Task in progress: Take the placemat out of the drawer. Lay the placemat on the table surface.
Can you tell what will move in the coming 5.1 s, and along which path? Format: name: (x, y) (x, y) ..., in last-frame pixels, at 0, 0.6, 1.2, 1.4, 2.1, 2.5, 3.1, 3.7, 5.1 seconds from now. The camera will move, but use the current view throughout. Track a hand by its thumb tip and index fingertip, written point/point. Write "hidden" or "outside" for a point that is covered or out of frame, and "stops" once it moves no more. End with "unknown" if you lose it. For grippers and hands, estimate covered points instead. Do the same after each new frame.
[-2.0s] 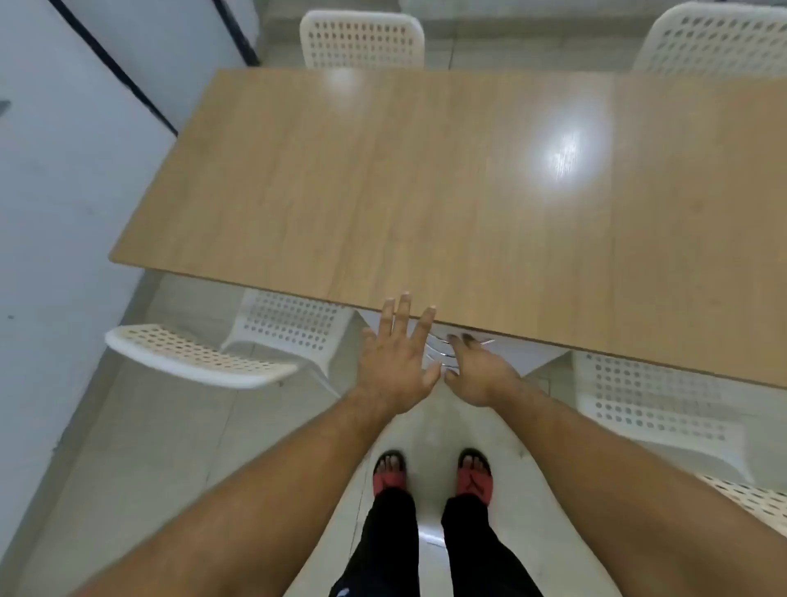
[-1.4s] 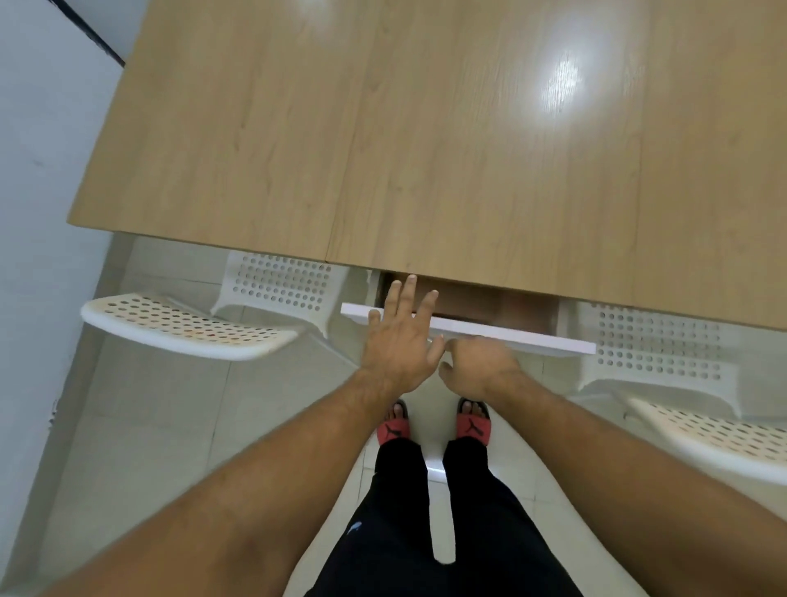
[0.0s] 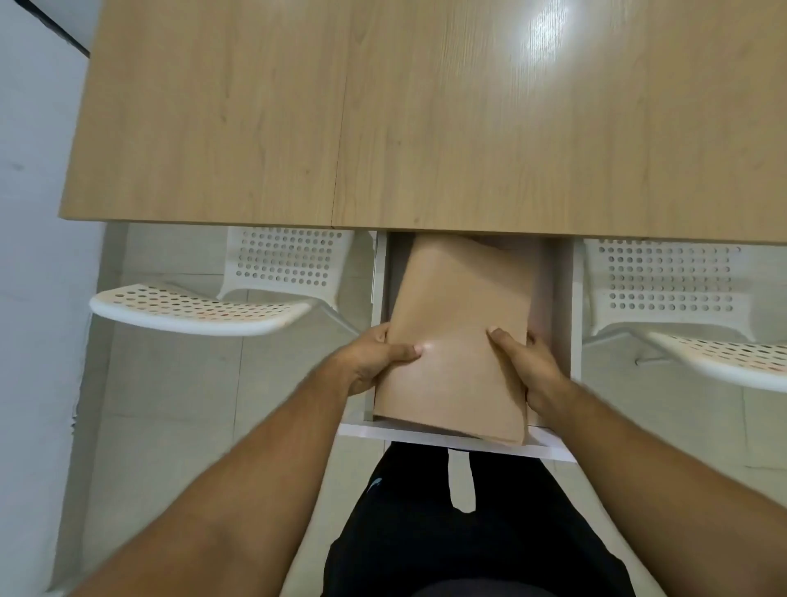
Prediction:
stack of tan placemats: (457, 338) (490, 254) (567, 145) (551, 124) (506, 84) (511, 67) (498, 71) (498, 72) (489, 43)
left hand: (424, 354)/(419, 337) (440, 252)/(427, 253) (474, 125)/(480, 105) (443, 85)/(451, 87) (531, 183)/(505, 151) (521, 201)/(511, 154) (544, 161)/(526, 142) (544, 158)/(527, 148) (447, 122)/(420, 109)
right hand: (487, 328)/(508, 332) (546, 256)/(528, 251) (620, 150)/(592, 152) (597, 145)/(580, 143) (548, 156)/(544, 149) (548, 159)/(546, 141) (549, 145)/(540, 132) (550, 149)/(545, 135) (574, 186)/(558, 188)

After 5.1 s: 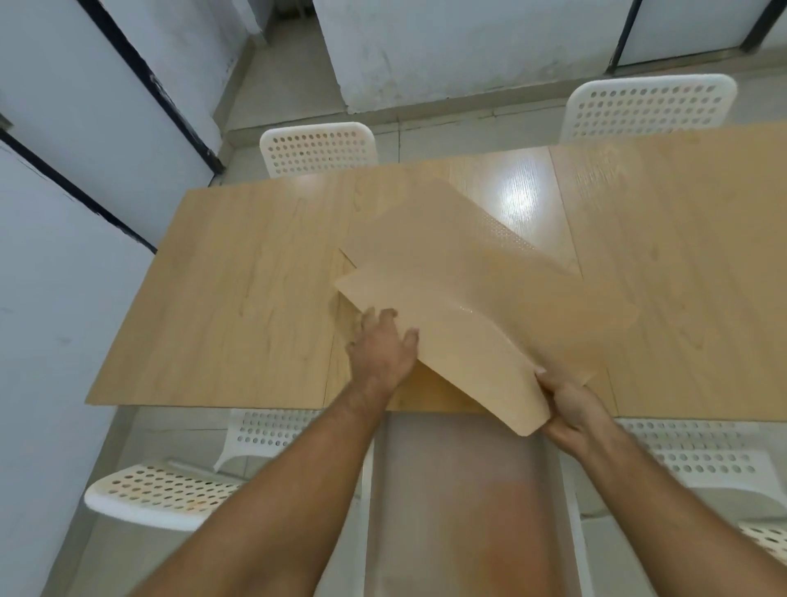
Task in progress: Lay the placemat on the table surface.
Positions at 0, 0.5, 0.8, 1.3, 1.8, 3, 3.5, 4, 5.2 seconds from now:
tan placemat: (486, 326) (429, 347) (470, 363) outside outside outside outside outside outside
left hand: (416, 325)/(395, 313) (310, 304)/(292, 305) (348, 300)/(341, 301) (577, 325)/(581, 315) (726, 308)/(707, 296) (729, 330)/(669, 309) (775, 345)/(689, 308) (781, 346)/(691, 306) outside
right hand: (533, 373)/(521, 372) (517, 377)/(506, 381) (589, 369)/(587, 367) outside outside outside outside outside outside

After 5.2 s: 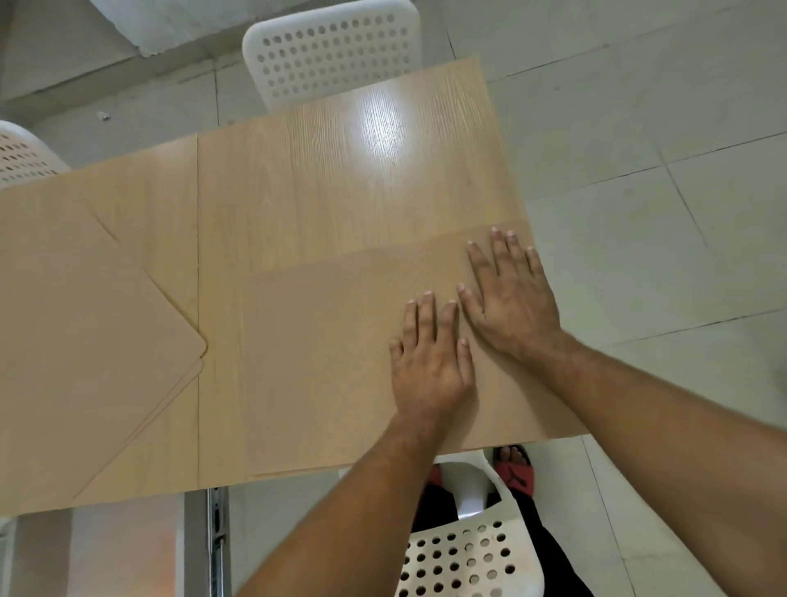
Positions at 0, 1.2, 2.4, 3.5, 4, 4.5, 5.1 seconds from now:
left hand: (461, 340)/(446, 303) (453, 336)/(439, 304) (286, 319)/(265, 292) (315, 342)/(297, 307) (317, 339)/(299, 304) (310, 347)/(297, 314) (309, 360)/(288, 326)
right hand: (465, 282)/(478, 240) (472, 332)/(481, 288) (314, 338)/(324, 293) (403, 286)/(421, 243) (367, 371)/(382, 315) (382, 392)/(408, 337) (423, 384)/(450, 326)

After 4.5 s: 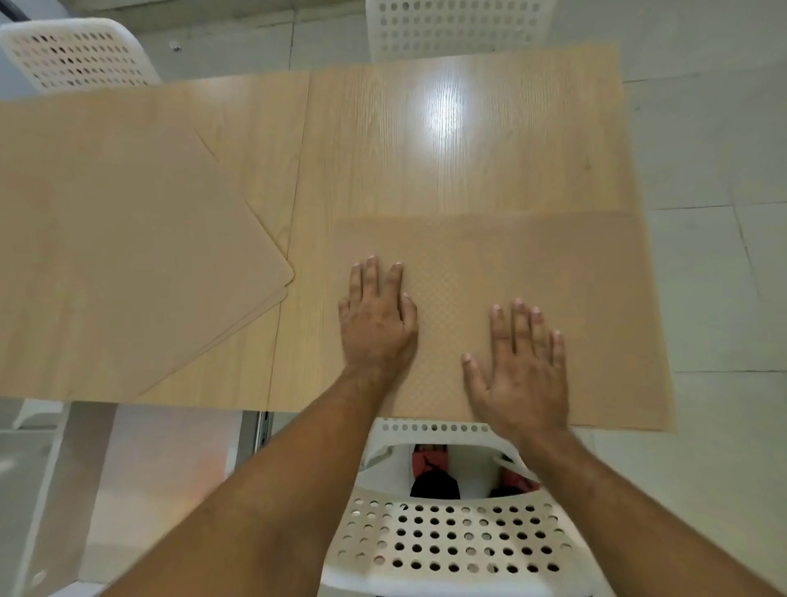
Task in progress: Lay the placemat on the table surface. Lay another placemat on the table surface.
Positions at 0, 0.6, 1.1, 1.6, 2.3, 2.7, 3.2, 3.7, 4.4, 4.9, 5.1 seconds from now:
stack of tan placemats: (166, 252) (166, 252) (166, 252) (166, 252) (163, 248) (17, 220) stops
tan placemat: hidden hidden hidden hidden (132, 247) (108, 231) (117, 259) outside outside outside outside
left hand: (404, 296)/(393, 262) (407, 306)/(389, 270) (250, 468)/(236, 428) (135, 389)/(130, 353) (187, 354)/(178, 322) (143, 323)/(151, 322) (82, 314)/(89, 298) outside outside outside outside
right hand: (472, 354)/(505, 306) (526, 351)/(559, 301) (262, 427)/(267, 404) (170, 359)/(160, 365) (197, 345)/(182, 340) (165, 310)/(186, 324) (186, 314)/(193, 312) (44, 368)/(21, 363) outside outside outside

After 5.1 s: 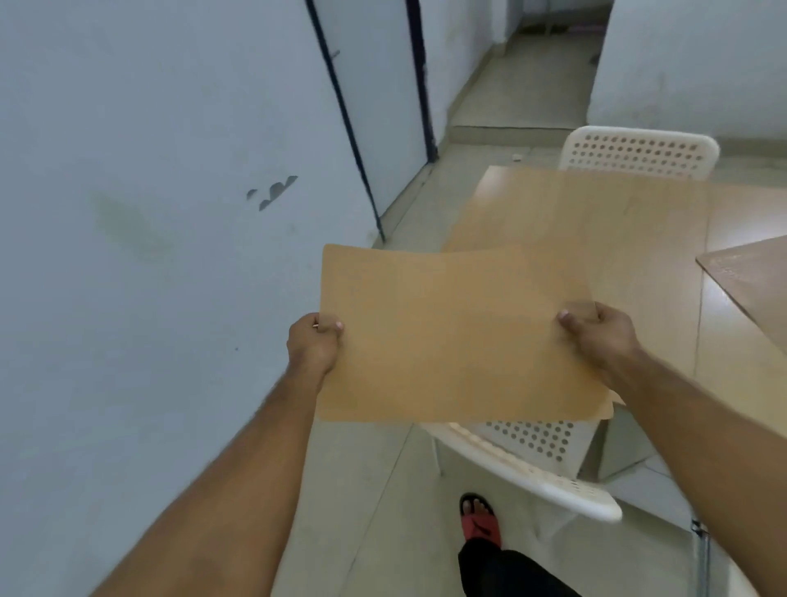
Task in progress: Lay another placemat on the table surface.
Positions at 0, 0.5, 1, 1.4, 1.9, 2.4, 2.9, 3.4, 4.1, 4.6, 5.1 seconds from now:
tan placemat: (457, 335) (512, 292) (519, 294) (516, 300) (520, 299) (519, 298) (520, 297) (521, 290) stops
left hand: (336, 321)/(335, 322) (420, 264)/(422, 266) (436, 275)/(427, 265) (445, 285)/(434, 271) (441, 290)/(431, 273) (440, 291)/(432, 273) (440, 291)/(432, 273) (468, 275)/(461, 260) (550, 310)/(555, 293) (500, 318)/(507, 296) (470, 307)/(471, 284)
right hand: (560, 307)/(566, 307) (619, 306)/(630, 297) (618, 310)/(655, 291) (568, 324)/(600, 307) (560, 319)/(591, 302) (562, 320)/(592, 304) (562, 318)/(592, 303) (566, 297)/(595, 284) (563, 326)/(584, 312) (557, 331)/(581, 315) (536, 316)/(562, 298)

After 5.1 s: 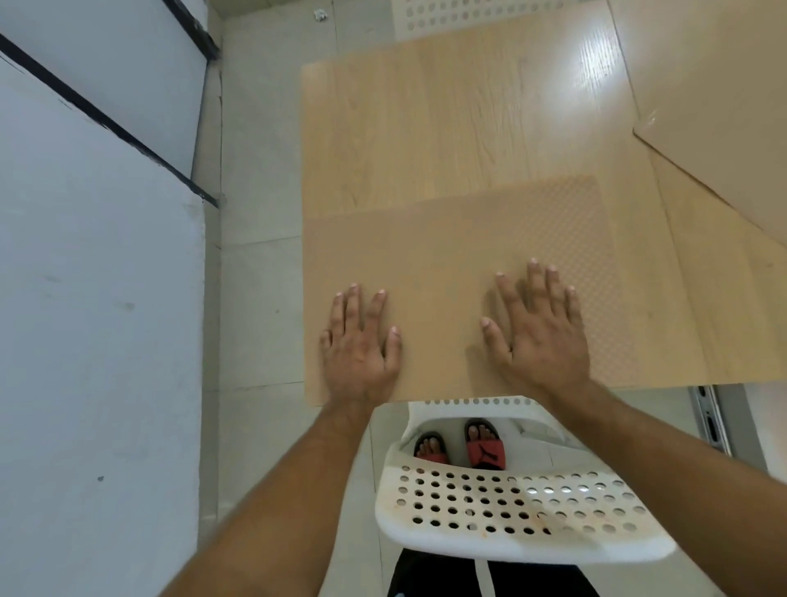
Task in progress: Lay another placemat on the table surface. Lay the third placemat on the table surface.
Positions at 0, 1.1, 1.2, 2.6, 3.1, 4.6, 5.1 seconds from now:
stack of tan placemats: (732, 129) (732, 129) (732, 129) (732, 129) (732, 129) outside outside
left hand: (391, 331)/(375, 292) (377, 301)/(371, 275) (370, 265)/(367, 239) (393, 254)/(372, 224) (766, 371)/(727, 317) outside outside
right hand: (490, 317)/(508, 269) (391, 275)/(406, 236) (392, 274)/(404, 236) (551, 259)/(580, 215) outside outside outside

